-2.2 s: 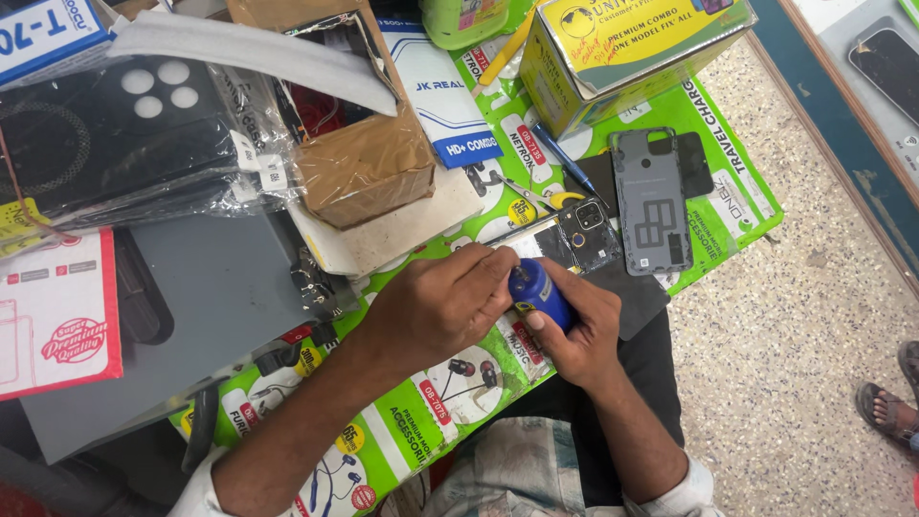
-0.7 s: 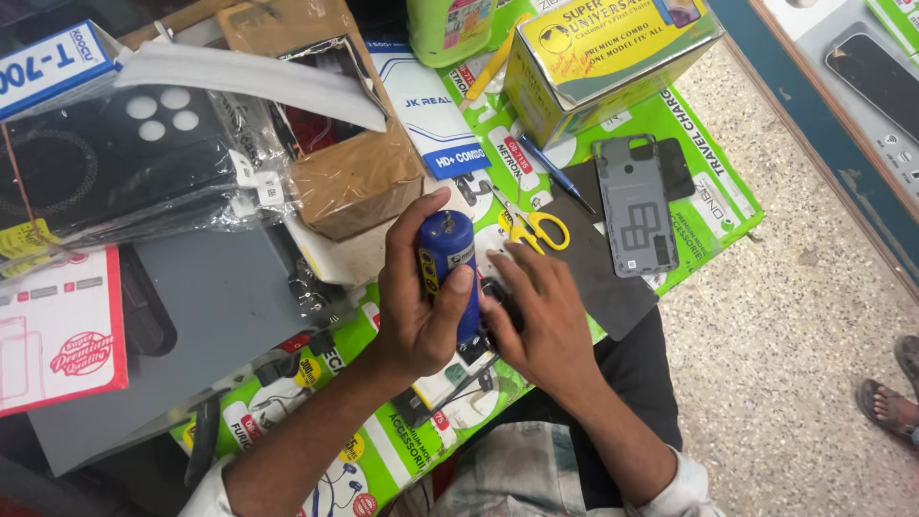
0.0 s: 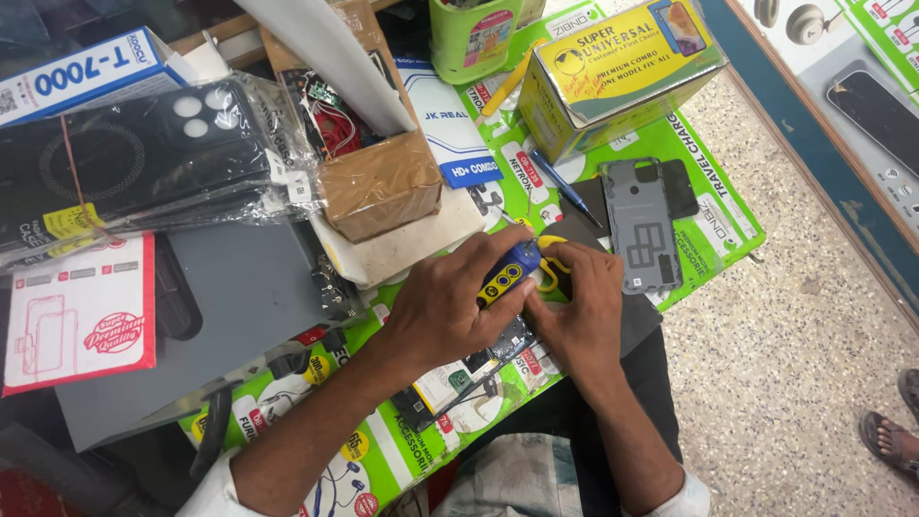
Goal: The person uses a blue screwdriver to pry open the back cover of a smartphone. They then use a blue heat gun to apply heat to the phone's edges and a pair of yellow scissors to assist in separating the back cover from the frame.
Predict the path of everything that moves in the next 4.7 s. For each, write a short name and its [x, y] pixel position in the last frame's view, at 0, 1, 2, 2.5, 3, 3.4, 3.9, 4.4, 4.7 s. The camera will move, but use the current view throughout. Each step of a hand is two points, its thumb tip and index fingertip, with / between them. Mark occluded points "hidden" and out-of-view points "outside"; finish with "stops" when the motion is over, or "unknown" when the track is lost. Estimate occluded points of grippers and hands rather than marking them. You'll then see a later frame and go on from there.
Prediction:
blue electric rotary tool: [503, 277] [486, 268] [494, 269] [514, 286] [520, 280] [522, 282] [498, 276] [514, 279] [515, 282]
yellow-handled scissors: [549, 263] [554, 275] [543, 315] [548, 321] [546, 309] stops
left hand: [528, 283]/[523, 225] [514, 268]/[503, 224] [505, 286]/[498, 228] [510, 311]/[518, 241] [506, 305]/[504, 238] [519, 310]/[505, 242] [493, 298]/[506, 225] [504, 305]/[518, 225] [501, 309]/[516, 226]
right hand: [529, 285]/[548, 250] [555, 283]/[560, 243] [523, 339]/[533, 285] [527, 338]/[537, 287] [525, 328]/[544, 278] [522, 317]/[543, 278] [528, 330]/[531, 290] [522, 323]/[540, 278] [520, 322]/[545, 280]

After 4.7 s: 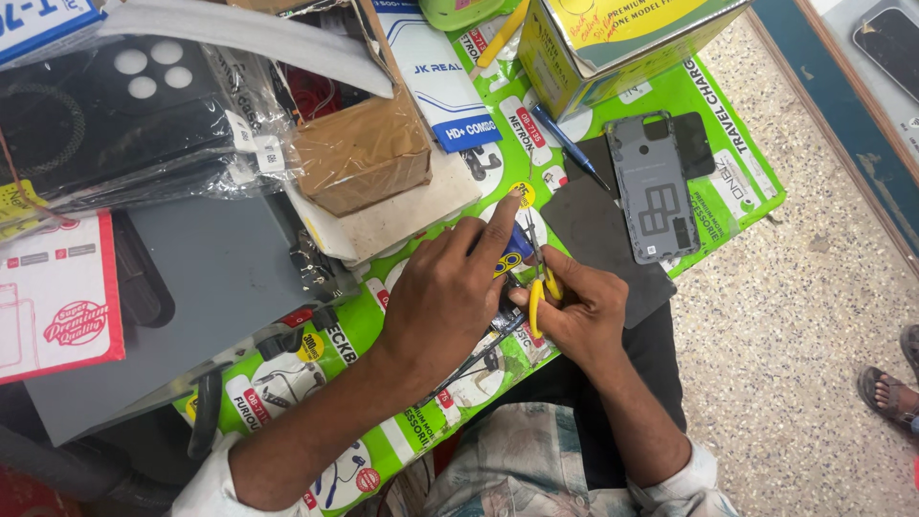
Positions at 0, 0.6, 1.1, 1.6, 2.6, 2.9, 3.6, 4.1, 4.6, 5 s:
blue electric rotary tool: [511, 254] [486, 249] [461, 225] [461, 236] [463, 245] [459, 258] [440, 252] [456, 268] [530, 288] [630, 253]
yellow-handled scissors: [541, 283] [596, 239] [576, 174] [587, 202] [571, 231] [565, 231] [601, 166] [515, 198] [516, 217] [516, 217]
smartphone with exposed battery: [474, 352] [474, 352] [474, 352] [474, 352] [474, 352] [474, 352] [474, 352] [474, 352] [474, 352] [484, 318]
left hand: [497, 283]/[513, 192] [513, 247]/[489, 185] [487, 224]/[471, 178] [500, 236]/[469, 196] [507, 252]/[524, 228] [505, 246]/[513, 233] [484, 221]/[466, 189] [477, 229]/[461, 184] [558, 295]/[554, 239] [483, 359]/[455, 280]
right hand: [516, 293]/[543, 248] [579, 243]/[600, 199] [572, 244]/[592, 184] [575, 245]/[595, 211] [589, 264]/[633, 242] [585, 266]/[631, 240] [583, 247]/[651, 204] [559, 237]/[565, 210] [515, 340]/[536, 248] [664, 249]/[622, 204]

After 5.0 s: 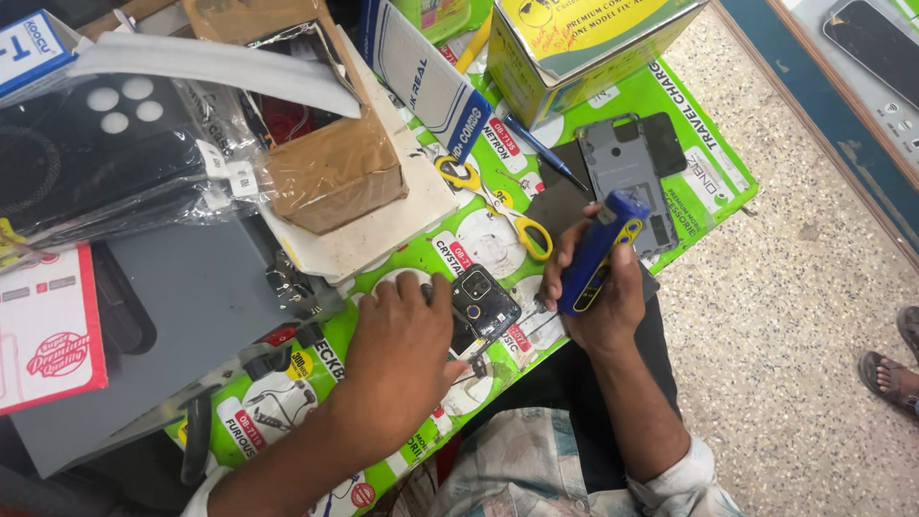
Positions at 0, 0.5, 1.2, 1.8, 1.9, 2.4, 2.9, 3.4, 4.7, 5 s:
blue electric rotary tool: [599, 254] [599, 264] [629, 250] [507, 283] [498, 293] stops
smartphone with exposed battery: [459, 323] [470, 315] [522, 246] [444, 152] [437, 151] [440, 161] [438, 166] [439, 166] [441, 177] [442, 184]
left hand: [465, 364]/[434, 289] [464, 355]/[442, 299] [459, 242]/[485, 226] [414, 206]/[431, 181] [413, 209]/[432, 185] [427, 222]/[444, 193] [432, 223]/[450, 198] [432, 224]/[449, 207] stops
right hand: [628, 248]/[588, 208] [615, 256]/[591, 223] [597, 237]/[627, 213] [498, 304]/[502, 266] [484, 315]/[487, 273] [478, 317]/[479, 272] [477, 315]/[480, 269] [476, 312]/[481, 267] [478, 322]/[477, 280] [482, 315]/[481, 278]

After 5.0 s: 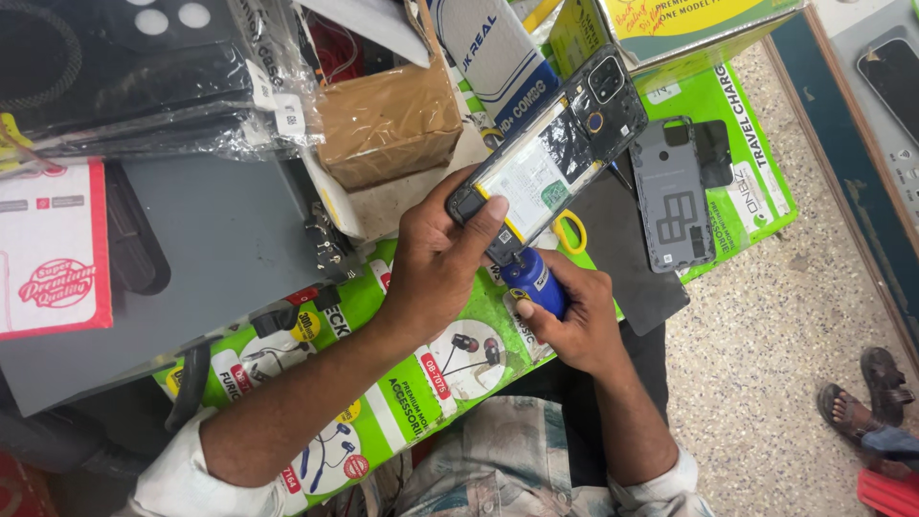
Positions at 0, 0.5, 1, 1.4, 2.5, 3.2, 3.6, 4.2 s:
smartphone with exposed battery: [549, 155] [542, 157] [538, 154] [534, 138] [545, 138] stops
left hand: [502, 202]/[516, 182] [500, 203]/[511, 179] [494, 197]/[511, 176] stops

